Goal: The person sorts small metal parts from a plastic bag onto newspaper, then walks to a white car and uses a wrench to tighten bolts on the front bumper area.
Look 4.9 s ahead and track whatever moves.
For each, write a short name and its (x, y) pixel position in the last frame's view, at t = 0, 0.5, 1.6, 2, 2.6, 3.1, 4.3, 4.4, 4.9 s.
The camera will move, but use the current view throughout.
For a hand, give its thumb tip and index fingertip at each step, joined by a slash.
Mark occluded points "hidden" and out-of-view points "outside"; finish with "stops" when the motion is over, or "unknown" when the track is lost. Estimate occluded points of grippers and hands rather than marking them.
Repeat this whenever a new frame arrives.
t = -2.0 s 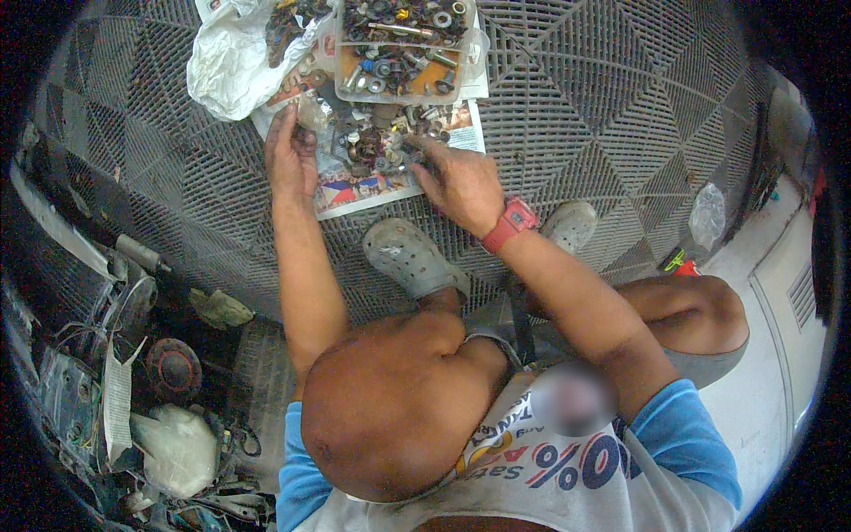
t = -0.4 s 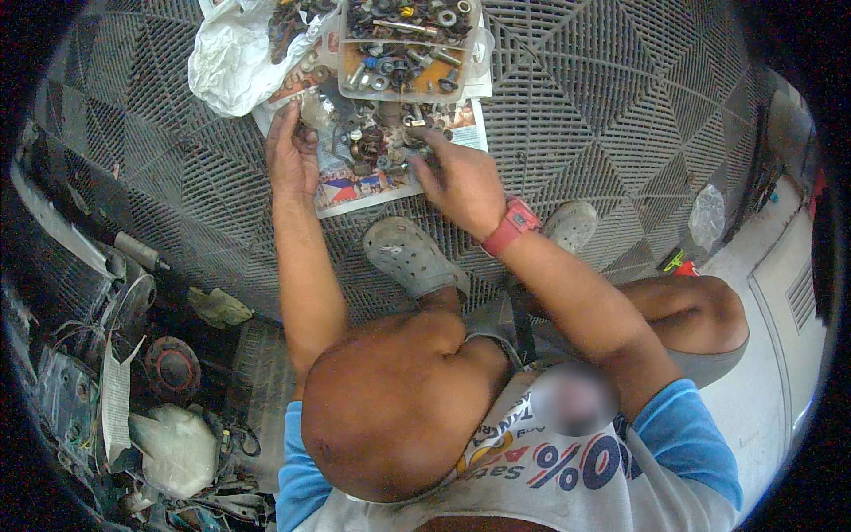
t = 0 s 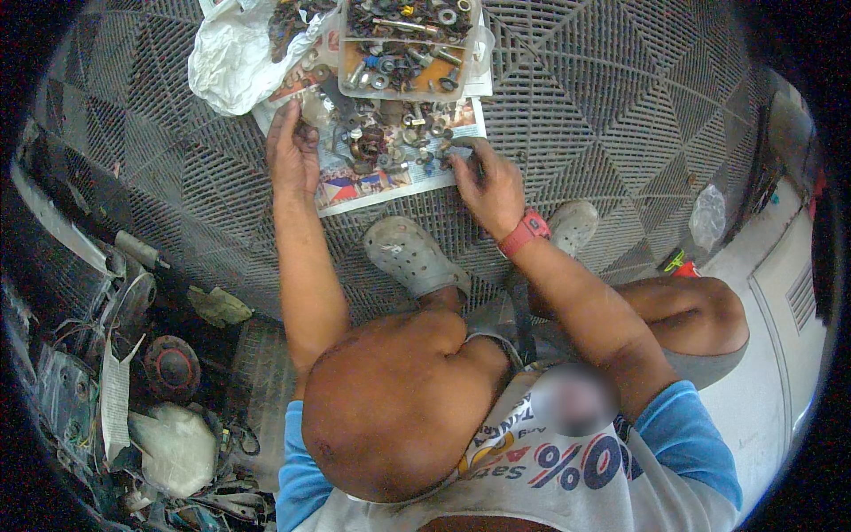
right hand: (455, 160)/(462, 144) (468, 110)/(473, 97) (452, 159)/(467, 147) (455, 138)/(463, 121) (375, 65)/(398, 18) (384, 75)/(415, 22) (415, 77)/(450, 41) (403, 77)/(442, 33) (378, 92)/(421, 26)

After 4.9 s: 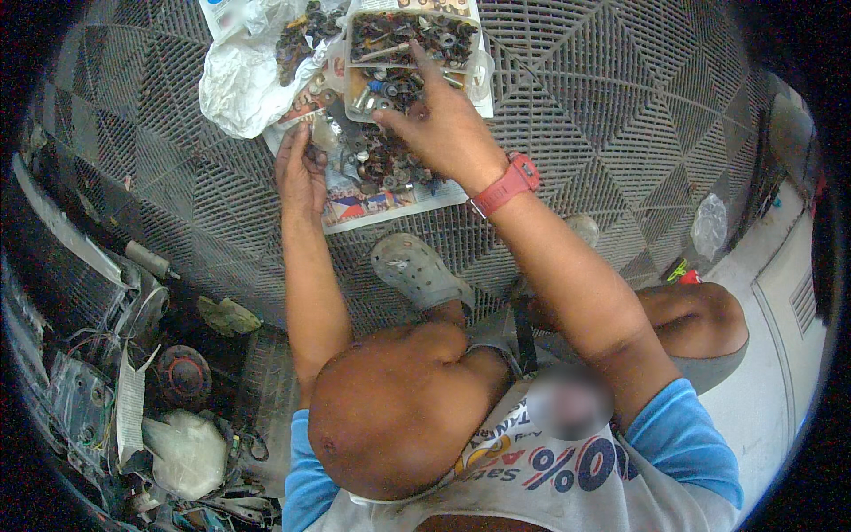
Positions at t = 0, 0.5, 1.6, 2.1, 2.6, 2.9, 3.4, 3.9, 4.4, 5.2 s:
left hand: (301, 125)/(305, 118) (301, 125)/(305, 119) (302, 122)/(308, 112) (312, 125)/(316, 118) (314, 122)/(320, 119) (317, 122)/(324, 122) (290, 137)/(302, 126) (245, 407)/(212, 382) outside unknown
right hand: (382, 117)/(422, 50) (383, 106)/(411, 62) (280, 116)/(303, 51) (299, 117)/(329, 52) (308, 109)/(339, 49) (399, 184)/(395, 154) (558, 416)/(545, 384) (637, 405)/(629, 375) (701, 432)/(701, 426) unknown

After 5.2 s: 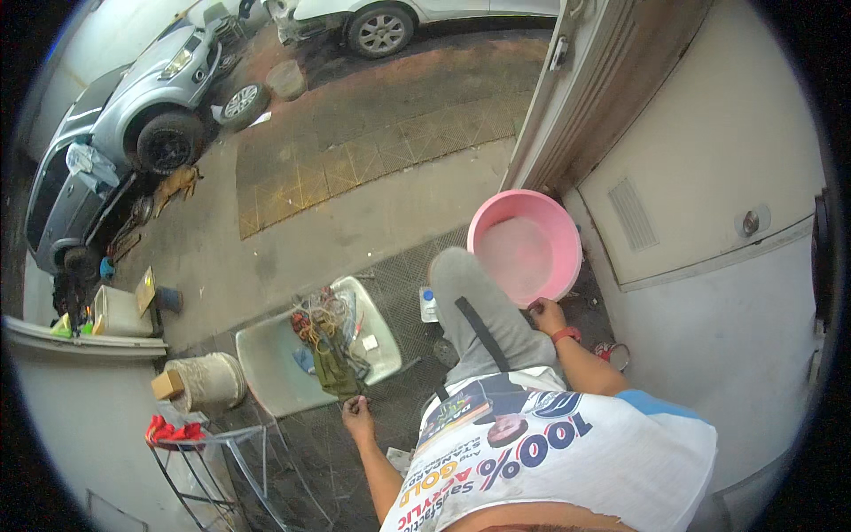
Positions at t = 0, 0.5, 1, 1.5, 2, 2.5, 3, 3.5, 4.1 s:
left hand: (364, 398)/(362, 401) (356, 311)/(354, 315) (328, 203)/(322, 206) (353, 155)/(346, 157) (374, 46)/(370, 48) (423, 43)/(420, 45) (464, 12)/(461, 12) (512, 3)/(509, 4) (536, 6)/(533, 7)
right hand: (532, 312)/(531, 308) (506, 263)/(504, 263) (448, 140)/(448, 141) (469, 102)/(471, 105) (493, 108)/(496, 112) (533, 60)/(537, 65) (542, 48)/(545, 52) (561, 57)/(564, 62) (614, 40)/(617, 44)

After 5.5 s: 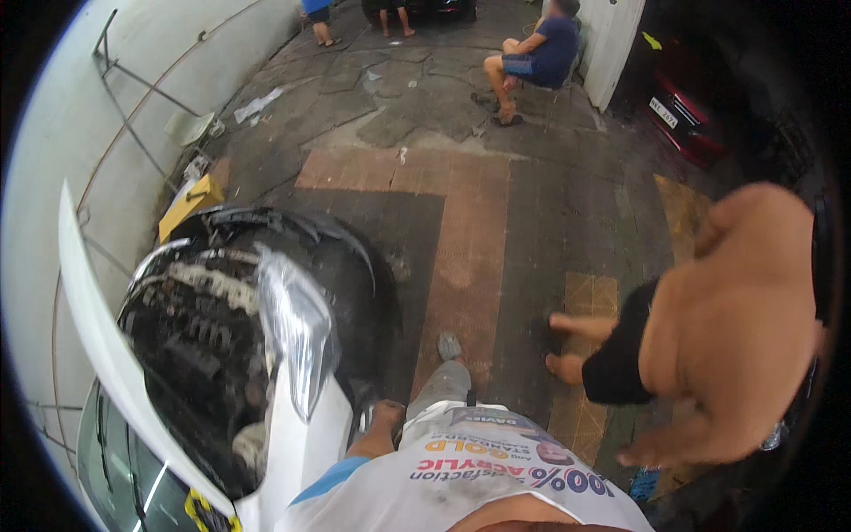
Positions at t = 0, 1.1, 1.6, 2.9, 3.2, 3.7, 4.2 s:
left hand: (400, 403)/(397, 401) (368, 255)/(368, 258) (286, 174)/(285, 178) (218, 189)/(218, 195) (205, 189)/(207, 192) (205, 185)/(208, 187) (157, 235)/(161, 237)
right hand: (561, 410)/(564, 413) (462, 103)/(464, 103) (410, 117)/(414, 118) (263, 107)/(265, 108) (242, 114)/(243, 115) (195, 140)/(195, 140) (166, 178)/(167, 178)

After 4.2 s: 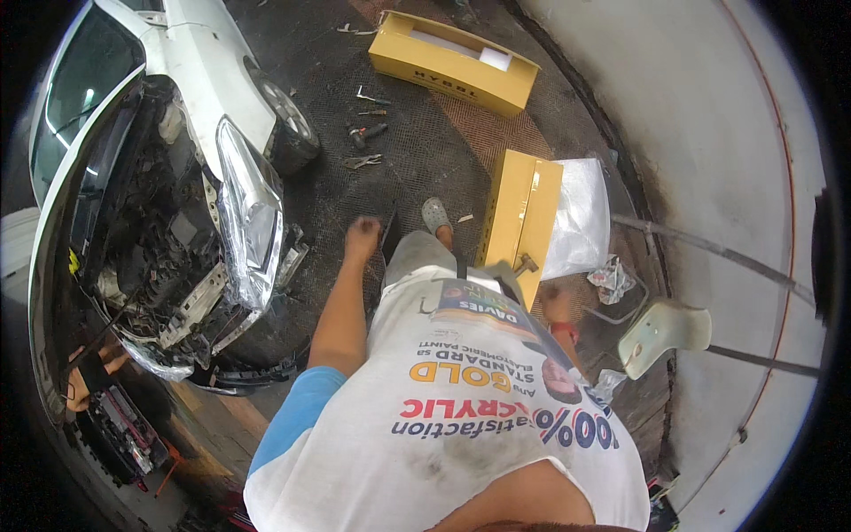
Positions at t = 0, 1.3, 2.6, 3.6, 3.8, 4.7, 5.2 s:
left hand: (376, 225)/(374, 225) (467, 165)/(469, 177) (265, 182)/(262, 173) (261, 167)/(257, 164) (261, 164)/(257, 161) (273, 167)/(270, 164) (271, 171)/(269, 168)
right hand: (542, 293)/(545, 291) (467, 48)/(466, 52) (274, 140)/(272, 139) (268, 148)/(266, 147) (268, 148)/(267, 147) (282, 150)/(280, 148) (281, 150)/(281, 152)

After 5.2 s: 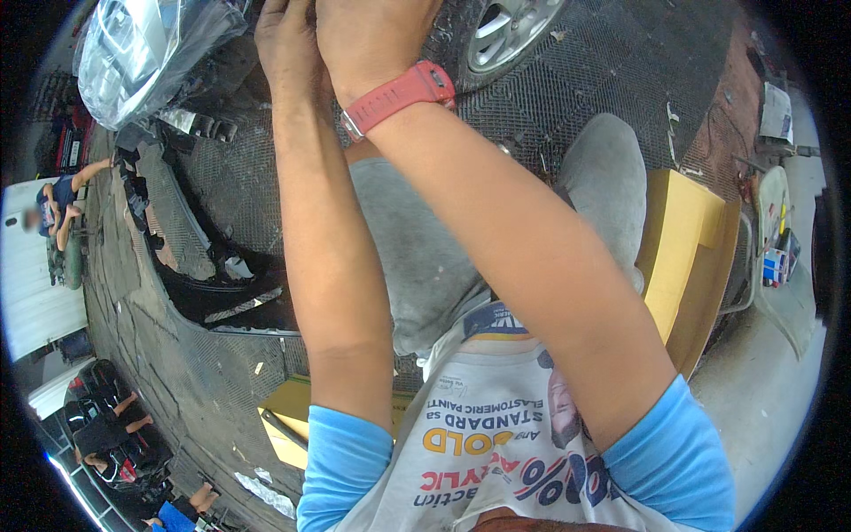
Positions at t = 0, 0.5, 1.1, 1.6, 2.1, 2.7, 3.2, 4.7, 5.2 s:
left hand: outside outside outside outside outside outside outside outside (227, 14)/(233, 21)
right hand: outside outside outside outside outside outside outside (545, 92)/(552, 89) (545, 181)/(559, 181)

